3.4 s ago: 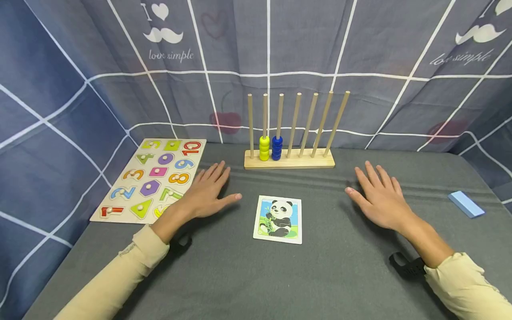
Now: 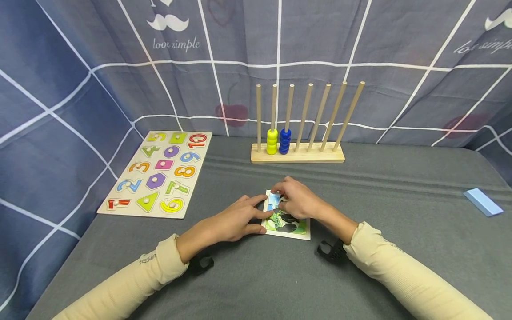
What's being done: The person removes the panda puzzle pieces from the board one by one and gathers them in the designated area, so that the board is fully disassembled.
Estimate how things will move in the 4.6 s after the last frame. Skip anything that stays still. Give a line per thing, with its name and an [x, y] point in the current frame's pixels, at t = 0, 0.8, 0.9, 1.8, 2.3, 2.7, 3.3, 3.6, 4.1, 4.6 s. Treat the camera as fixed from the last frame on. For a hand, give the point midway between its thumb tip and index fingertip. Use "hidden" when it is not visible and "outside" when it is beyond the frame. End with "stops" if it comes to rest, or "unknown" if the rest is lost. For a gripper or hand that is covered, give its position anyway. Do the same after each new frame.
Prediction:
blue sky corner puzzle piece: [274, 200] [272, 199] [272, 199] [320, 199] [325, 199] stops
right hand: [274, 201] [272, 200] [273, 199] [320, 199] [323, 199] [323, 202] [324, 201] [320, 199] [284, 200] [276, 206]

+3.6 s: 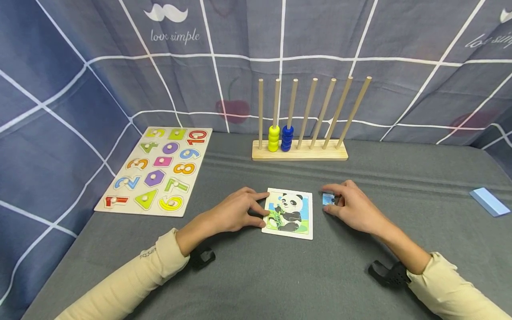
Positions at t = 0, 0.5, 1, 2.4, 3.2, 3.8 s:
right hand: [323, 198] [286, 199] [278, 205] [278, 206] [287, 201] [287, 201]

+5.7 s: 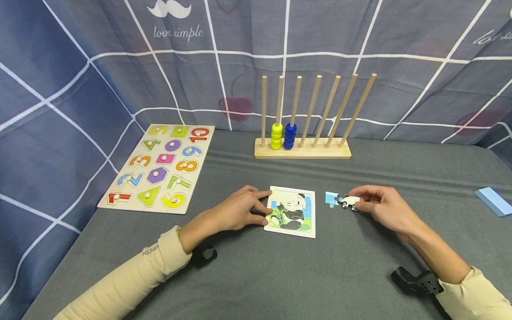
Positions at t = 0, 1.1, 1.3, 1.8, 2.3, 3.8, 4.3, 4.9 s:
panda ear and sky corner puzzle piece: [305, 202] [305, 202] [305, 202] [305, 202] [305, 202] [305, 202] [311, 202] [340, 202]
right hand: [351, 201] [352, 202] [352, 202] [336, 197] [305, 205] [299, 204] [307, 204] [336, 203]

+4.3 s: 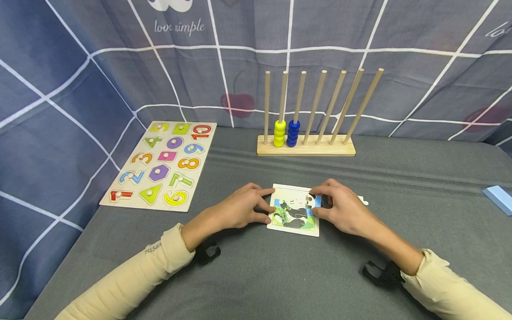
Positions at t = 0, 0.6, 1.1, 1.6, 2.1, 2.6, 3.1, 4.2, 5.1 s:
panda ear and sky corner puzzle piece: [315, 201] [344, 200] [375, 202] [380, 205] stops
right hand: [310, 203] [341, 202] [372, 204] [376, 206] [377, 206] [372, 202] [342, 203] [283, 208] [283, 209]

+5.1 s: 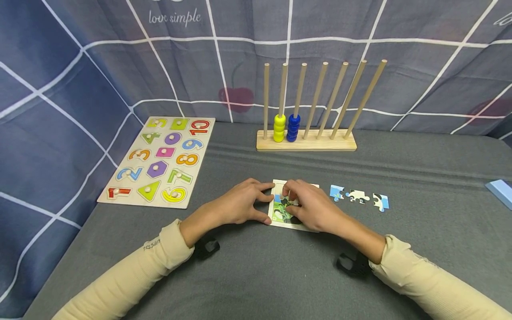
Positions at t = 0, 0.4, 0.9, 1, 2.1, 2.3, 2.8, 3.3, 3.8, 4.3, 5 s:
bamboo, grass and sky edge puzzle piece: [280, 204] [280, 204] [287, 202] [291, 203] [338, 211] [338, 212] [337, 212] [335, 211] [335, 211] hidden hidden
right hand: [283, 206] [285, 203] [293, 203] [296, 203] [343, 211] [341, 213] [340, 213] [338, 211] [335, 210] [312, 209] [292, 205]

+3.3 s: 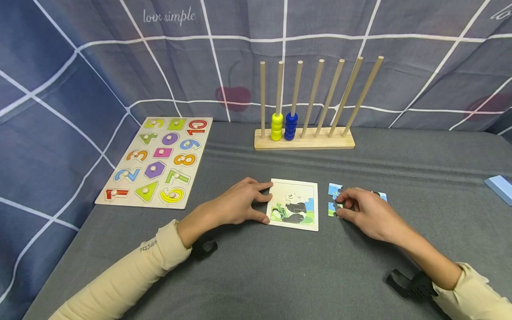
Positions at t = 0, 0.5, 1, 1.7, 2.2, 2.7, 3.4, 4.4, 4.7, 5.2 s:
black and white panda torso puzzle piece: [294, 206] [294, 206] [294, 206] [294, 206] [293, 202] [295, 202] [294, 202] [345, 211] [356, 213] [356, 212]
right hand: [336, 209] [333, 209] [310, 207] [290, 204] [290, 204] [293, 203] [294, 201] [344, 211] [357, 213] [358, 212]

